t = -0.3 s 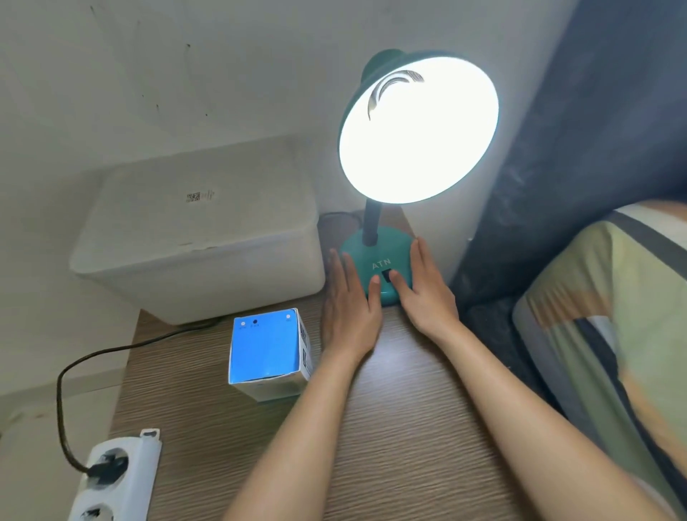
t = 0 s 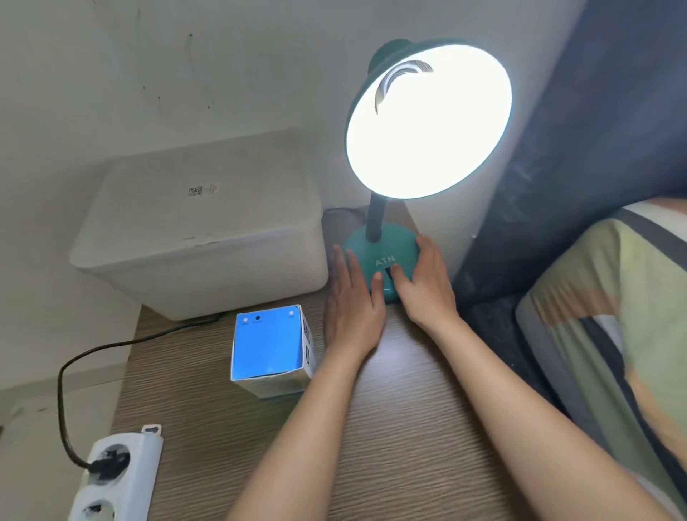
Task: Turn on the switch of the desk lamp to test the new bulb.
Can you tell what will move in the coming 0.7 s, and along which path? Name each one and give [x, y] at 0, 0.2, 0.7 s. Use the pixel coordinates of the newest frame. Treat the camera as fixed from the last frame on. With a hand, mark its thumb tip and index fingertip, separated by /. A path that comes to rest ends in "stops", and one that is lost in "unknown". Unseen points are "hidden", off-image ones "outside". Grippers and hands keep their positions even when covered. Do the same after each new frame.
left hand: [379, 268]/[345, 247] [377, 269]/[345, 247] [388, 291]/[353, 267]
right hand: [394, 264]/[419, 235] [393, 262]/[418, 235] [415, 303]/[438, 268]

